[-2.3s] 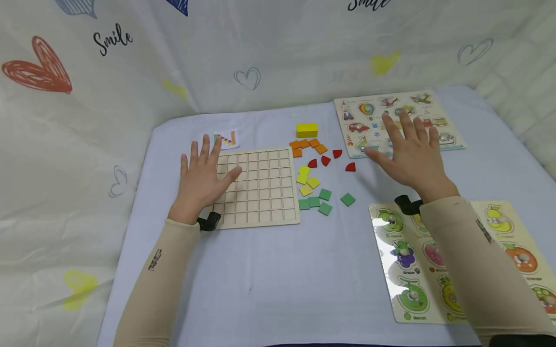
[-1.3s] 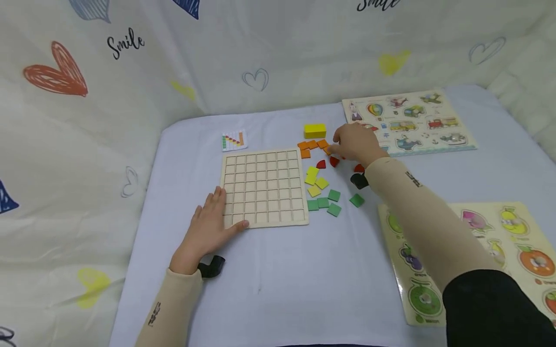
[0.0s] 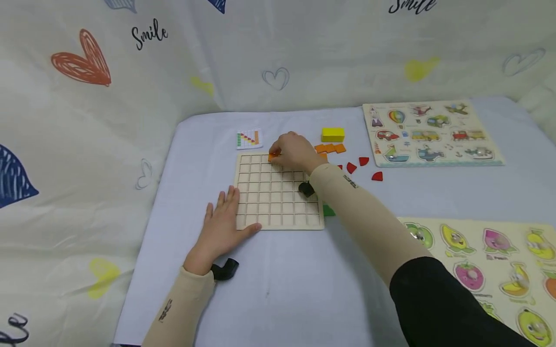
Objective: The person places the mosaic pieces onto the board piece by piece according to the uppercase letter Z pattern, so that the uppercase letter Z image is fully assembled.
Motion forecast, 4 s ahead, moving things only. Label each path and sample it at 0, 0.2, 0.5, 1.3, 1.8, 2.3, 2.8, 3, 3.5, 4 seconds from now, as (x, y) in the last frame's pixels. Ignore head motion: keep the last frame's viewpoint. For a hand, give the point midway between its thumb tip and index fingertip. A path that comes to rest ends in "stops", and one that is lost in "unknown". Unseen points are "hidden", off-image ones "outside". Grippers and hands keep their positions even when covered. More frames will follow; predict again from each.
orange square tile: (273, 158) (259, 159) stops
orange square tile: (323, 157) (323, 157) (323, 157) (323, 157) (323, 157) (323, 157) (322, 157) (322, 157) (320, 155) (296, 155)
right hand: (278, 158) (264, 158) (260, 160) (260, 159) (266, 156) (319, 149) (330, 157) (330, 158) (327, 156) (302, 156)

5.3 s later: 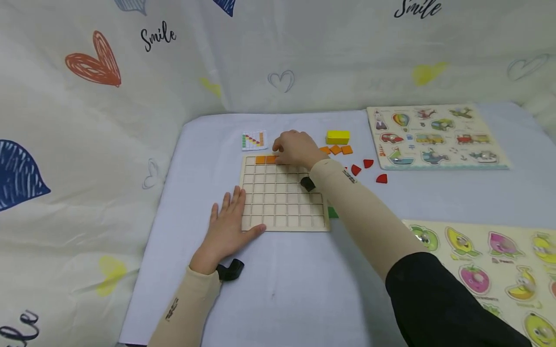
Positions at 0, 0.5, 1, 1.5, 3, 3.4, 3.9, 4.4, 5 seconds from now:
orange square tile: (347, 149) (347, 148) (348, 146) (352, 148) (281, 159) stops
orange square tile: (335, 149) (335, 149) (335, 149) (335, 149) (335, 149) (335, 149) (335, 148) (338, 150) (320, 152)
right hand: (282, 156) (327, 150) (352, 149) (358, 150) (285, 161) (300, 154) (336, 149) (346, 151) (326, 152)

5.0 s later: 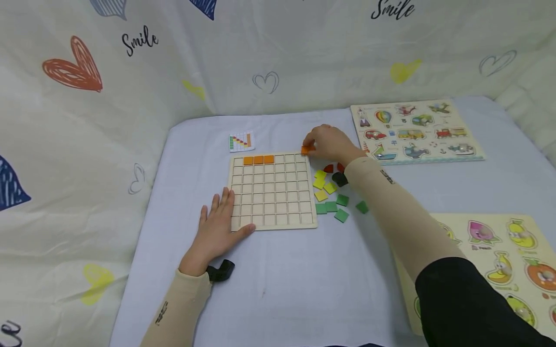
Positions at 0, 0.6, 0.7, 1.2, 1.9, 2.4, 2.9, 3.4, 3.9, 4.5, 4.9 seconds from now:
orange square tile: (306, 150) (282, 158) stops
orange square tile: hidden hidden hidden hidden (313, 150) (314, 150) (294, 157) stops
right hand: (313, 151) (289, 158) (288, 158) (288, 157) (320, 151) (323, 151) (301, 158) (296, 159) (310, 160) (335, 167) (334, 170)

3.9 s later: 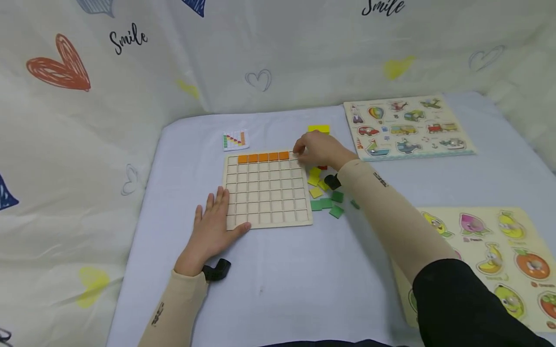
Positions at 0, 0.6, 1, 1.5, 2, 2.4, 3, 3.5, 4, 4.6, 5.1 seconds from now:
right hand: (304, 158) (328, 164) (328, 167) (328, 169) (328, 168) (331, 172) (332, 172) (331, 173) (331, 173) (322, 174) (321, 173)

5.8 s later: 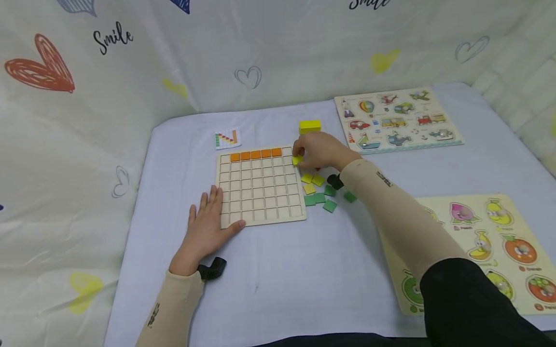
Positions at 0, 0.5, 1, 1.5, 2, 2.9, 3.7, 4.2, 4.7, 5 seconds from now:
yellow square tile: (297, 160) (278, 159) stops
red quarter-circle tile: (316, 165) (316, 165) (316, 165) (316, 165) (314, 161) (309, 156) (268, 161) stops
right hand: (303, 162) (285, 160) (283, 162) (303, 159) (321, 163) (317, 158) (274, 163) (273, 164) (298, 173) (311, 178)

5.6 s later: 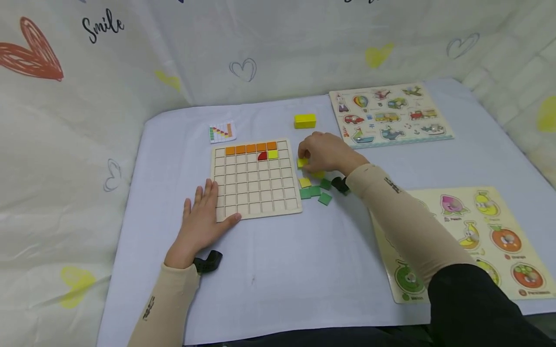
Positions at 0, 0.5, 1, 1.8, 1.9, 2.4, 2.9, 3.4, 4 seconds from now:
yellow square tile: (302, 163) (271, 163) (263, 165) (263, 165) (263, 165) (263, 165) (263, 165) hidden hidden
red quarter-circle tile: (329, 152) (329, 152) (329, 152) (327, 151) (326, 150) (329, 153) (297, 152) (256, 164) (250, 166)
right hand: (310, 164) (280, 164) (269, 166) (321, 155) (327, 154) (333, 156) (302, 157) (264, 169) (256, 169)

